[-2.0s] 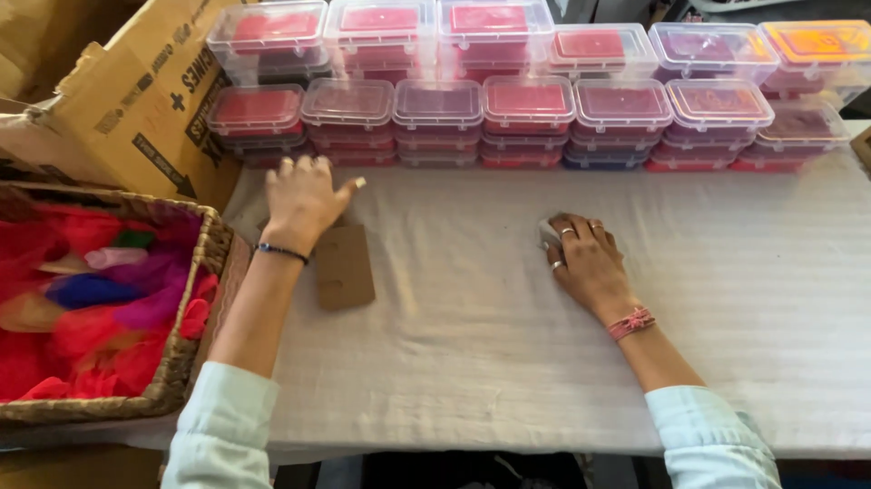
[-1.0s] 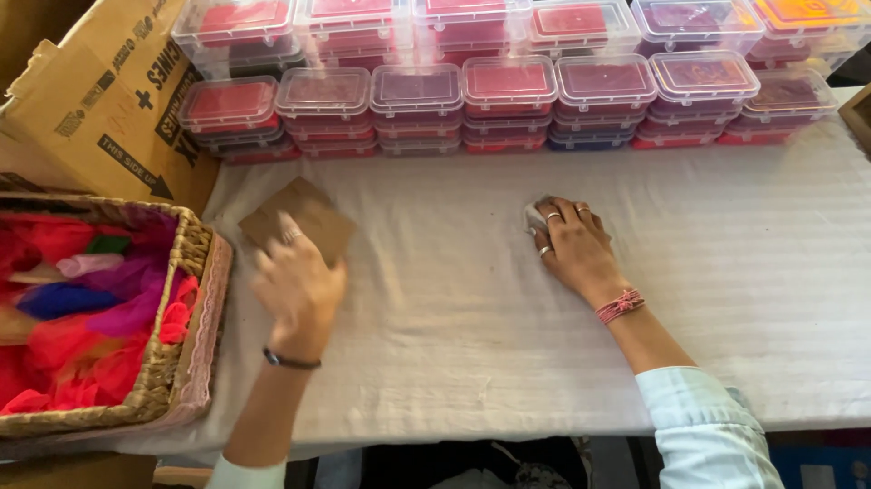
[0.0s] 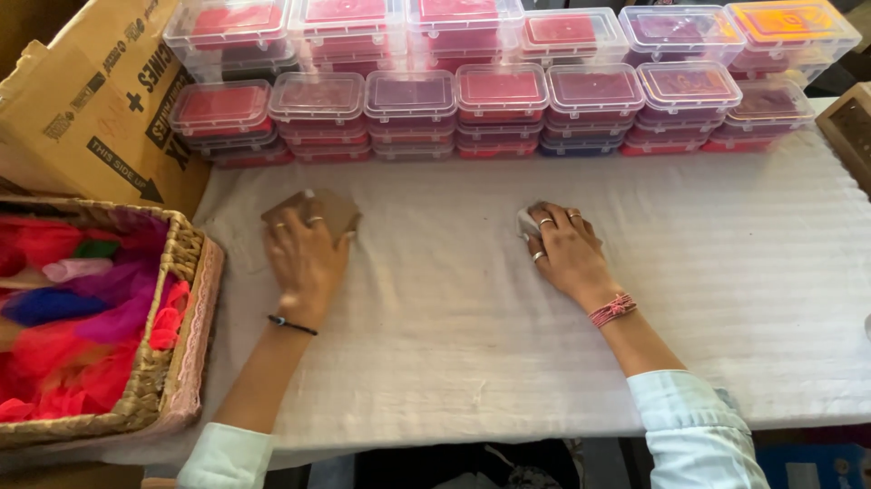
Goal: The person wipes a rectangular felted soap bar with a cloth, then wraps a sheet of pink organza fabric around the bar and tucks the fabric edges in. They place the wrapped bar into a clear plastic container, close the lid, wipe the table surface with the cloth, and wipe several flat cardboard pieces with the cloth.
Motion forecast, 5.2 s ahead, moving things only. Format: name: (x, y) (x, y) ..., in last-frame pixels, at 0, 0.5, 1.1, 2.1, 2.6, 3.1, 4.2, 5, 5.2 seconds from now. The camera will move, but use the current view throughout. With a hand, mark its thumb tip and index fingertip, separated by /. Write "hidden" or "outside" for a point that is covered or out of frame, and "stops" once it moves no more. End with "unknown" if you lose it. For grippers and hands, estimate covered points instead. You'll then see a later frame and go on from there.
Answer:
white wiping cloth: (528, 220) (527, 222) (525, 221) (440, 215) (453, 219) (479, 208) (470, 200) (457, 223) (465, 226)
brown notched cardboard piece: (331, 221) (352, 206) (369, 220) (449, 238) (461, 251) (467, 254) (457, 243) (412, 215) (444, 233)
brown notched cardboard piece: (291, 220) (294, 222) (271, 234) stops
brown notched cardboard piece: (333, 212) (356, 196) (367, 211) (319, 239) stops
left hand: (353, 237)/(312, 196) (374, 223)/(330, 184) (391, 234)/(345, 194) (416, 218)/(453, 215) (427, 218)/(469, 226) (422, 215)/(484, 239) (421, 215)/(458, 216) (389, 204)/(403, 202) (422, 219)/(432, 219)
right hand: (531, 241)/(535, 214) (534, 240)/(533, 213) (533, 239)/(533, 210) (452, 245)/(435, 207) (467, 247)/(447, 222) (496, 221)/(477, 197) (487, 240)/(471, 230) (480, 244)/(473, 230) (479, 235)/(469, 223)

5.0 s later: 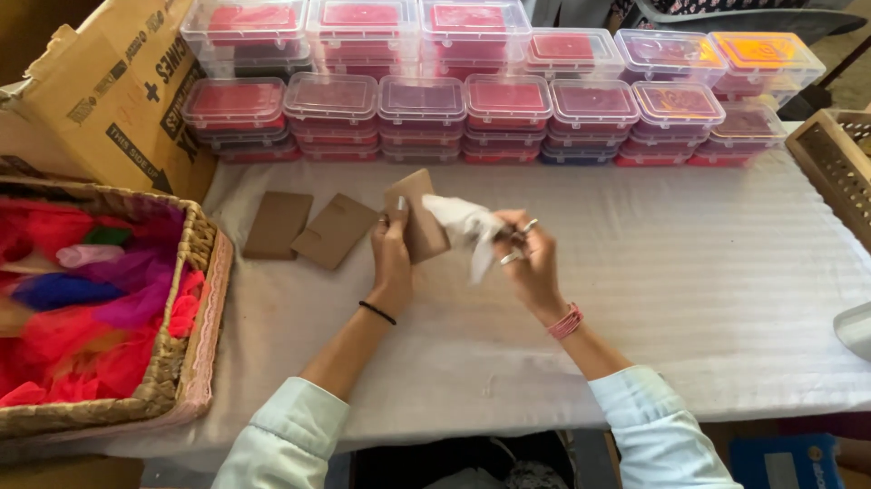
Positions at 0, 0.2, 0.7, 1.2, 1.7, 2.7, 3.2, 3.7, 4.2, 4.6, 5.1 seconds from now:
white wiping cloth: (467, 224) (475, 227) (445, 236) (445, 240) (458, 243) (519, 217) (442, 254) (452, 246) (448, 251) (470, 201) (487, 199)
brown notched cardboard piece: (418, 216) (449, 235) (452, 228) (458, 232) (467, 235) (484, 259) (417, 221) (451, 230) (440, 230) (449, 237) (455, 246)
left hand: (398, 203)/(410, 202) (430, 219)/(437, 220) (429, 227)/(458, 224) (430, 235)/(457, 232) (437, 235)/(465, 233) (470, 238)/(484, 249) (394, 211)/(411, 215) (420, 219)/(458, 227) (413, 222)/(446, 223) (410, 220)/(444, 216) (438, 226)/(457, 226)
right hand: (489, 246)/(482, 232) (489, 236)/(479, 224) (466, 266)/(455, 259) (455, 277)/(455, 264) (473, 273)/(455, 263) (522, 218)/(511, 206) (479, 268)/(458, 248) (469, 286)/(449, 274) (473, 285)/(462, 280) (493, 258)/(473, 233) (498, 240)/(488, 202)

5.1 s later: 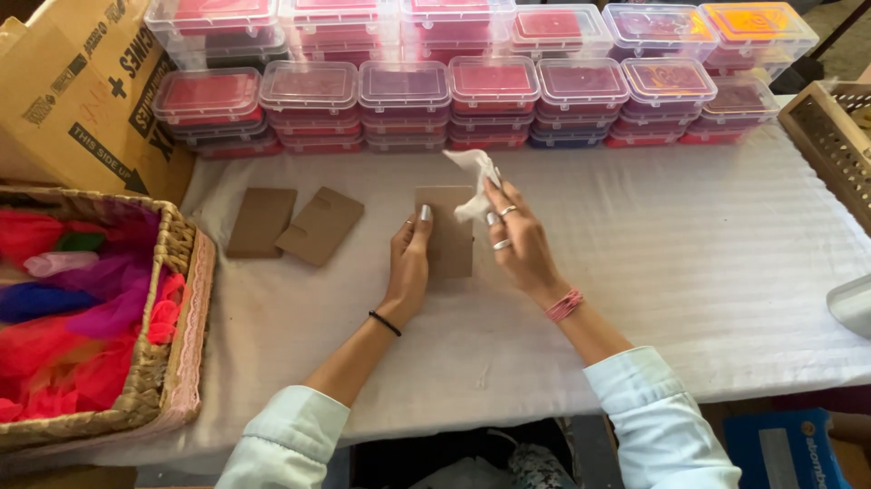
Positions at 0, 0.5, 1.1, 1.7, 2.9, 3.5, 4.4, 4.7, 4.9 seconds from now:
white wiping cloth: (475, 183) (453, 209) (422, 225) (495, 204) (460, 192) (437, 225) (429, 239) (449, 248) (478, 211)
brown notched cardboard piece: (444, 232) (447, 223) (448, 222) (467, 240) (440, 223) (443, 219) (432, 239) (426, 240) (434, 245)
left hand: (426, 212)/(446, 211) (431, 220)/(424, 190) (401, 211)/(462, 206) (444, 217)/(486, 227) (406, 207)/(439, 204) (394, 206)/(448, 202) (420, 211)/(446, 193) (387, 200)/(452, 207) (398, 203)/(449, 209)
right hand: (488, 226)/(476, 186) (465, 241)/(463, 215) (450, 274)/(427, 245) (515, 209)/(513, 195) (478, 228)/(470, 195) (467, 255)/(439, 226) (456, 271)/(427, 249) (475, 263)/(456, 256) (498, 225)/(486, 208)

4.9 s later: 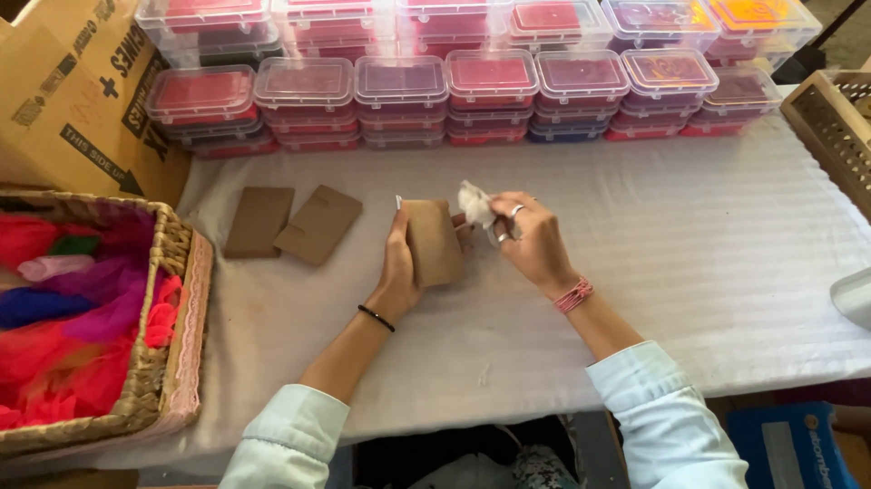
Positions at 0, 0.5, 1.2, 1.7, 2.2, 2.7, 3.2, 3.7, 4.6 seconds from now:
white wiping cloth: (476, 208) (461, 217) (471, 228) (460, 237) (469, 214) (471, 226) (444, 205) (536, 208) (509, 186)
brown notched cardboard piece: (433, 243) (469, 271) (437, 218) (420, 219) (458, 247) (442, 228) (462, 256) (481, 248) (475, 247)
left hand: (396, 201)/(447, 206) (449, 223)/(456, 255) (426, 207)/(434, 203) (414, 215)/(440, 208) (434, 226)/(464, 223) (414, 208)/(449, 205) (454, 230)/(479, 226) (469, 237)/(495, 226) (448, 226)/(471, 227)
right hand: (497, 222)/(485, 205) (482, 220)/(474, 212) (472, 230)/(467, 238) (463, 249)/(459, 239) (489, 223)/(475, 199) (485, 252)/(464, 246) (474, 228)/(463, 199) (577, 174)/(553, 194) (519, 197)/(519, 177)

